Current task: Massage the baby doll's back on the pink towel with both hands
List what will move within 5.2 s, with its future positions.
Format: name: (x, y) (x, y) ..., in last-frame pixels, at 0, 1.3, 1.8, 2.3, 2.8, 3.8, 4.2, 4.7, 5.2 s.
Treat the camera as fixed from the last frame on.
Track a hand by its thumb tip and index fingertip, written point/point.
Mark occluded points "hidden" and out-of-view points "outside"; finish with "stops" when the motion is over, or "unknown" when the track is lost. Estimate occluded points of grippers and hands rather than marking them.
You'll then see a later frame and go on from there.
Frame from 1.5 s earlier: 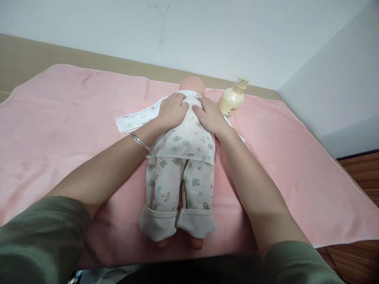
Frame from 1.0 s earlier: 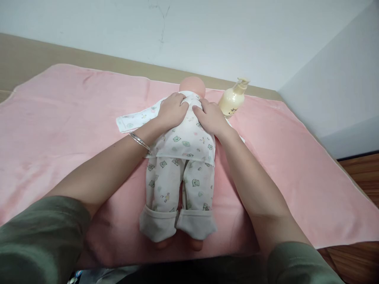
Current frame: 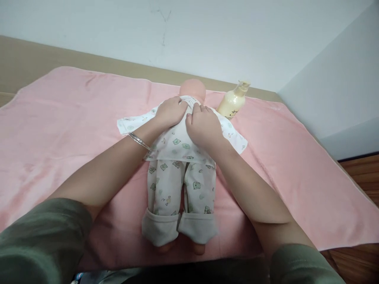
left hand: (183, 102)/(185, 109) (187, 103)/(188, 111) (190, 109)/(188, 115) (187, 104)/(185, 112) stops
right hand: (190, 111)/(191, 112) (194, 114)/(191, 120) (196, 105)/(195, 108) (194, 104)/(193, 109) (194, 104)/(193, 107) (196, 103)/(195, 108) (192, 109)/(190, 113) (192, 110)/(192, 110) (196, 103)/(193, 105)

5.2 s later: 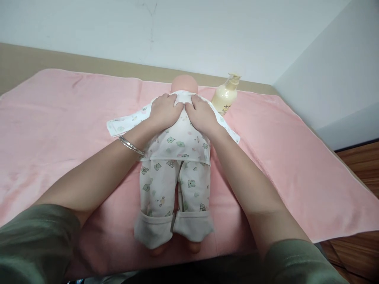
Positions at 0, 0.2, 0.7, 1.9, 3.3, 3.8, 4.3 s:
right hand: (187, 99)/(185, 102) (186, 100)/(185, 102) (186, 100)/(185, 103) (186, 104)/(178, 92) (208, 79)/(199, 69) (215, 82)/(222, 57) (219, 79)/(215, 83)

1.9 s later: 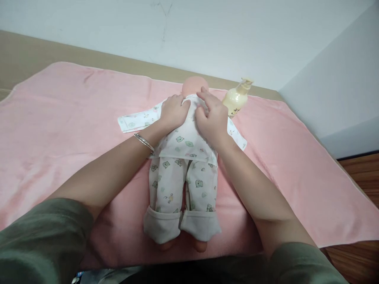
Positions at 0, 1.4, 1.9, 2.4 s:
right hand: (197, 105)/(190, 93) (223, 82)/(214, 72) (227, 86)/(236, 61) (232, 83)/(226, 86)

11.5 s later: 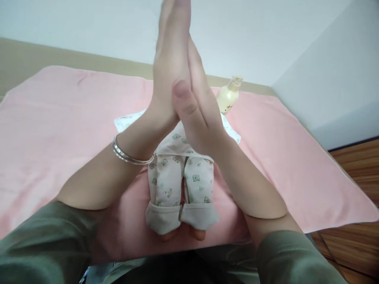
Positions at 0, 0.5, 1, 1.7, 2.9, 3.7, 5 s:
left hand: (176, 55)/(184, 72) (179, 97)/(179, 102) (179, 101)/(185, 101) (164, 89)/(175, 96) (168, 92)/(176, 99) (169, 94)/(177, 100) (182, 99)/(181, 107)
right hand: (180, 71)/(169, 18) (175, 92)/(171, 97) (185, 100)/(187, 92) (175, 119)/(167, 107) (176, 120)/(169, 107) (178, 113)/(170, 106) (182, 119)/(185, 106)

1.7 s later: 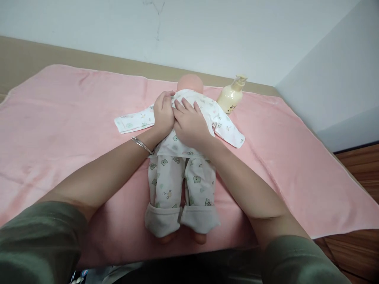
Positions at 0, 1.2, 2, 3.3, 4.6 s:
left hand: (166, 88)/(177, 95) (170, 91)/(178, 98) (171, 93)/(179, 100) (184, 98)/(183, 107) (183, 102)/(186, 104)
right hand: (176, 119)/(168, 107) (177, 119)/(171, 106) (179, 112)/(172, 106) (184, 119)/(187, 105) (190, 110)/(187, 111)

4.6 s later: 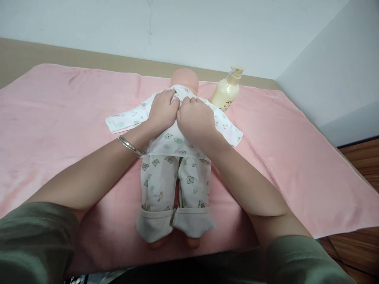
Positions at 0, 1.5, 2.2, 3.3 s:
left hand: (176, 98)/(179, 101) (182, 105)/(186, 103) (174, 97)/(180, 95) (182, 101)/(185, 106)
right hand: (183, 107)/(181, 108) (185, 96)/(185, 94) (181, 105)/(180, 106) (185, 99)/(184, 101)

